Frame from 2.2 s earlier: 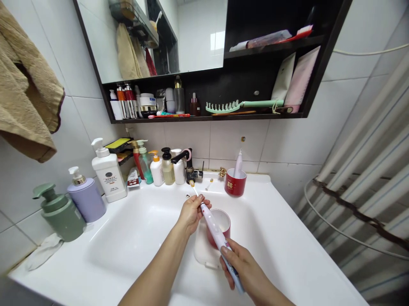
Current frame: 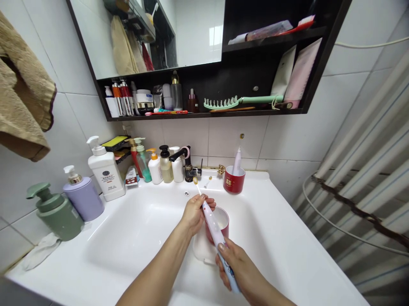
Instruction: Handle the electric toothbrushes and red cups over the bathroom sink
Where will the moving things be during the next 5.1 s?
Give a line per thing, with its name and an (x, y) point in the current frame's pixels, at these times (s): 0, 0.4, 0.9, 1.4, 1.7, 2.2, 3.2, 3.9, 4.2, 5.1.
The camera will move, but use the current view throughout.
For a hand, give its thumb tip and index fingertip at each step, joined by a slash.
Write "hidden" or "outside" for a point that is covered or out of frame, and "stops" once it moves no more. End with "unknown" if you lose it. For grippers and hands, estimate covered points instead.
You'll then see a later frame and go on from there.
pink-blue electric toothbrush with cartoon print: (220, 244) (219, 239) (226, 226) (217, 208) (235, 204) (269, 167) (262, 166) stops
plain pink-blue electric toothbrush: (237, 163) (237, 163) (237, 163) (237, 163) (237, 163) (237, 163) (222, 205) (232, 229) (220, 234) (216, 236)
red cup with gold handle: (219, 226) (219, 226) (219, 226) (220, 236) (241, 235) (274, 193) (264, 187) stops
red cup with gold handle and emblem: (234, 180) (234, 180) (234, 180) (234, 180) (234, 180) (234, 180) (222, 230) (219, 223) stops
white brush head with yellow bristles: (197, 185) (196, 184) (222, 170) (214, 176) (234, 169) (270, 146) (265, 143) stops
white brush head with darker bristles: (241, 141) (241, 141) (241, 141) (241, 141) (241, 141) (241, 141) (223, 175) (202, 180) (194, 187) (191, 189)
left hand: (206, 195)/(206, 198) (205, 194)/(207, 197) (213, 195)/(213, 193) (212, 236)/(220, 236) (234, 235)/(242, 238) (269, 192)/(276, 194) (222, 235)/(226, 232) (212, 195)/(215, 194) (202, 198)/(205, 198) (197, 197)/(200, 200)
right hand: (218, 240)/(217, 250) (217, 240)/(215, 245) (223, 214)/(218, 216) (215, 207)/(214, 209) (234, 203)/(230, 205) (265, 172)/(263, 171) (220, 209)/(218, 207) (223, 218)/(218, 213) (217, 235)/(214, 237) (213, 236)/(214, 245)

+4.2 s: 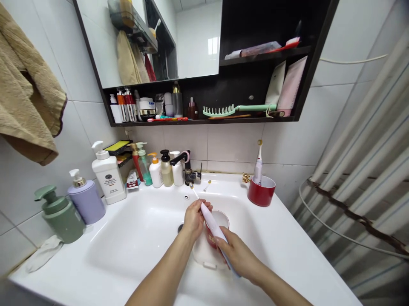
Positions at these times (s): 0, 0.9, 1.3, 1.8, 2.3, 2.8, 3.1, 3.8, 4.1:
plain pink-blue electric toothbrush: (219, 236) (215, 239) (212, 240) (222, 231) (220, 228) (220, 238) (216, 244) stops
white brush head with yellow bristles: (208, 184) (208, 184) (208, 184) (208, 184) (211, 182) (194, 188) (191, 190) (192, 189) (194, 188)
white brush head with darker bristles: (194, 190) (191, 192) (181, 191) (214, 186) stops
left hand: (202, 201)/(204, 201) (197, 200)/(199, 204) (190, 199)/(192, 201) (214, 192)/(212, 193) (211, 187)/(210, 186) (198, 190)/(198, 193) (195, 193)/(194, 197) (200, 195)/(199, 199) (201, 195)/(202, 198)
right hand: (215, 237)/(213, 239) (212, 238)/(213, 247) (212, 246)/(210, 249) (220, 232)/(214, 230) (218, 233)/(214, 230) (216, 235)/(213, 239) (211, 237)/(211, 245) (213, 236)/(212, 243) (214, 235)/(211, 241)

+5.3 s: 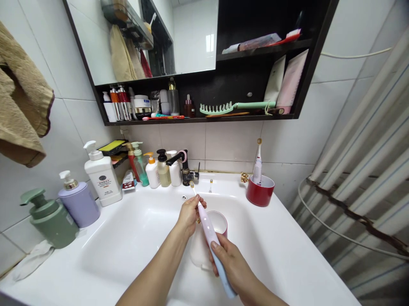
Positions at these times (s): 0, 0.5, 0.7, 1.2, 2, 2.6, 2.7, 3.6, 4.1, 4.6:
pink-blue electric toothbrush with cartoon print: (258, 169) (258, 169) (258, 169) (258, 169) (258, 169) (258, 169) (258, 169) (258, 169) (265, 174) (253, 206)
plain pink-blue electric toothbrush: (215, 247) (215, 247) (216, 247) (216, 210) (229, 165) stops
red cup with gold handle: (259, 191) (259, 191) (259, 191) (259, 191) (259, 191) (259, 191) (259, 191) (259, 191) (261, 194) (234, 220)
red cup with gold handle and emblem: (217, 227) (217, 227) (217, 227) (218, 237) (232, 186) (229, 183) stops
white brush head with yellow bristles: (259, 147) (259, 147) (259, 147) (259, 147) (259, 147) (259, 147) (259, 147) (259, 147) (264, 148) (256, 171)
white brush head with yellow bristles: (194, 190) (195, 188) (201, 185) (210, 175) (231, 145) (235, 144) stops
left hand: (200, 195)/(202, 200) (202, 195)/(203, 200) (206, 195)/(209, 201) (211, 242)/(215, 236) (229, 184)/(232, 184) (223, 176)/(221, 165) (224, 170)/(216, 156) (226, 165)/(244, 195) (253, 194)/(252, 202) (265, 211)/(253, 198)
right hand: (210, 238)/(204, 236) (212, 238)/(208, 246) (213, 233)/(209, 242) (213, 207)/(211, 207) (227, 169)/(227, 168) (233, 163)/(235, 159) (237, 162)/(240, 154) (281, 170)/(269, 193) (262, 194)/(265, 191) (242, 236)/(243, 230)

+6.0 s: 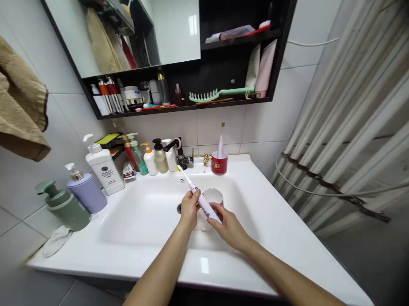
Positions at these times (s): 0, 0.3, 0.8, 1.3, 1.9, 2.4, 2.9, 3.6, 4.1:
pink-blue electric toothbrush with cartoon print: (206, 207) (203, 218) (200, 217) (201, 220) (217, 201) (225, 193) (219, 207) (217, 210) (217, 209)
white brush head with yellow bristles: (183, 173) (178, 179) (177, 182) (168, 183) (197, 168) stops
white brush head with darker bristles: (204, 167) (204, 167) (204, 167) (204, 167) (204, 167) (207, 164) (189, 171) (190, 172) (192, 171)
left hand: (196, 189)/(197, 192) (186, 186)/(188, 187) (183, 187)/(184, 189) (178, 187)/(179, 189) (198, 171)/(195, 171) (209, 169)/(206, 168) (195, 175)/(195, 177) (198, 175)/(197, 178) (200, 178)/(198, 180)
right hand: (208, 218)/(206, 207) (206, 220)/(203, 224) (203, 220)/(205, 230) (203, 225)/(204, 231) (222, 207)/(216, 206) (227, 199)/(221, 198) (220, 209)/(220, 218) (218, 209)/(218, 220) (217, 210)/(217, 219)

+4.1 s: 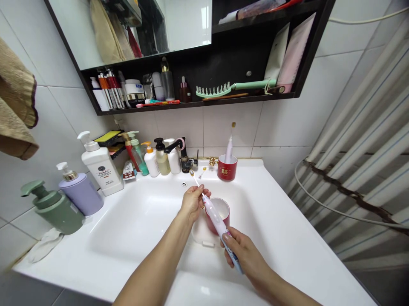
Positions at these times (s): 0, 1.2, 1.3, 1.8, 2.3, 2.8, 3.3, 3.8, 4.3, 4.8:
pink-blue electric toothbrush with cartoon print: (221, 229) (223, 231) (223, 232) (225, 183) (219, 201) (264, 156) (259, 151) stops
plain pink-blue electric toothbrush: (229, 150) (229, 150) (229, 150) (229, 150) (229, 150) (229, 150) (229, 150) (229, 155) (222, 189) (233, 215)
red cup with gold handle: (218, 215) (218, 215) (218, 215) (219, 220) (223, 224) (260, 183) (258, 173) stops
red cup with gold handle and emblem: (227, 168) (227, 168) (227, 168) (227, 168) (227, 168) (227, 168) (227, 168) (228, 173) (215, 214) (213, 215)
white brush head with yellow bristles: (233, 129) (233, 129) (233, 129) (233, 129) (233, 129) (233, 129) (233, 129) (235, 132) (230, 151) (209, 163)
white brush head with darker bristles: (195, 178) (201, 178) (200, 178) (238, 147) (214, 171) (268, 128) (261, 129) stops
left hand: (203, 186)/(201, 189) (209, 187)/(210, 192) (209, 187)/(211, 192) (214, 206)/(215, 203) (219, 226)/(224, 227) (258, 181)/(263, 182) (254, 167)/(257, 171) (229, 175)/(230, 173) (212, 217)/(215, 219) (204, 211)/(211, 204)
right hand: (222, 232)/(222, 242) (224, 231)/(224, 244) (224, 231)/(222, 243) (220, 187)/(219, 189) (220, 206)/(216, 206) (258, 165)/(256, 165) (255, 160)/(255, 159) (256, 152)/(255, 150) (219, 180)/(219, 182) (219, 196)/(220, 202)

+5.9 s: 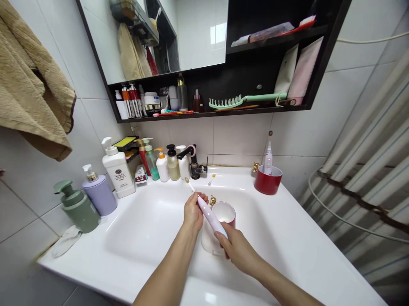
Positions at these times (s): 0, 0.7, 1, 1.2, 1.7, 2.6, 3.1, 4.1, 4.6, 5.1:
plain pink-blue electric toothbrush: (214, 224) (212, 222) (213, 222) (213, 223) (225, 216) (225, 216) (218, 229) stops
white brush head with yellow bristles: (212, 178) (212, 178) (212, 178) (212, 178) (212, 178) (211, 180) (188, 185) (192, 185) (195, 185) (197, 182)
white brush head with yellow bristles: (190, 184) (188, 186) (188, 187) (187, 187) (213, 182) (218, 178) stops
left hand: (197, 193)/(199, 194) (195, 193)/(197, 195) (195, 194)/(197, 196) (192, 193)/(194, 195) (214, 186)/(214, 186) (209, 185)/(211, 186) (193, 191)/(193, 192) (198, 188)/(201, 192) (202, 190)/(204, 194) (206, 190)/(207, 194)
right hand: (215, 230)/(216, 235) (216, 232)/(219, 238) (217, 233)/(218, 240) (217, 234)/(221, 243) (229, 222)/(227, 230) (230, 222)/(228, 230) (221, 233)/(218, 236) (220, 230)/(221, 241) stops

